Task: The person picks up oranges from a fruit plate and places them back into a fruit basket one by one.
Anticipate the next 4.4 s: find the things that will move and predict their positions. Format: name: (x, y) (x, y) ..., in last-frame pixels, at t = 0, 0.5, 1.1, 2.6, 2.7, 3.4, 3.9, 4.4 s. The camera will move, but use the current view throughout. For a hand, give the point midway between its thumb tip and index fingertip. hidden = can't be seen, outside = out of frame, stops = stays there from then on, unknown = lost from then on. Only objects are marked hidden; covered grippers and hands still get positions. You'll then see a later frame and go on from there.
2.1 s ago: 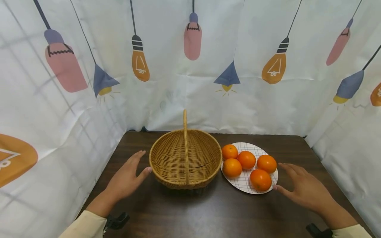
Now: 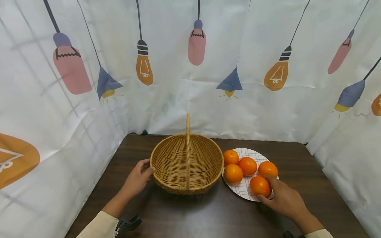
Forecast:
large deep-colored orange: (260, 187) (258, 180) (253, 172) (234, 161) (234, 161) (228, 159) (221, 159) (210, 167)
right hand: (257, 189) (256, 182) (250, 174) (232, 162) (231, 162) (223, 159) (216, 158) (213, 160)

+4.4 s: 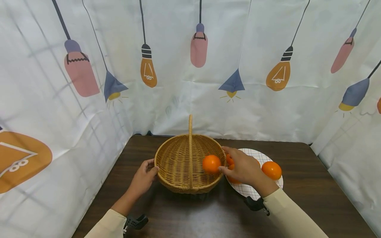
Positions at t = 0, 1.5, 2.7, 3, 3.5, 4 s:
large deep-colored orange: (211, 165) (184, 170) stops
right hand: (215, 159) (236, 168) (251, 171) (254, 171) (259, 171) (264, 172)

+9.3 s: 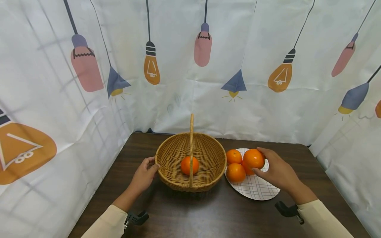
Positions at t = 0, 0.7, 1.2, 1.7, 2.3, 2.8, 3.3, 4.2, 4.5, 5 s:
smooth orange: (254, 159) (247, 156) (241, 155) (235, 153) (227, 152) (221, 153) (217, 154) (199, 171) stops
right hand: (251, 161) (243, 157) (237, 156) (231, 154) (223, 153) (217, 153) (213, 155) (220, 159) (224, 162) (231, 166)

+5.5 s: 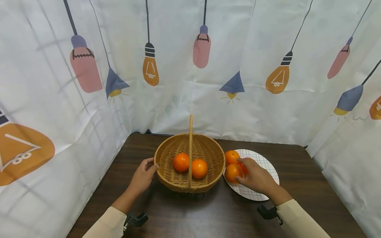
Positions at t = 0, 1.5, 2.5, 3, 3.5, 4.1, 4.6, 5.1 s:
lighter-colored orange: (235, 173) (234, 174) (233, 175) (236, 169) (236, 163) (235, 157) (231, 154) (226, 152)
right hand: (231, 171) (227, 176) (228, 177) (232, 171) (232, 164) (232, 158) (227, 155) (222, 153)

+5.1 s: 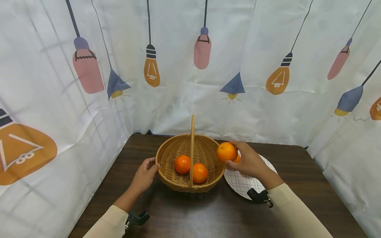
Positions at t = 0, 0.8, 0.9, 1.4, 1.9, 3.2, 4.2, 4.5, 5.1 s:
lighter-colored orange: (227, 153) (220, 153) (218, 154) (197, 158) stops
right hand: (223, 153) (216, 153) (216, 153) (221, 155) (230, 159) (244, 167) stops

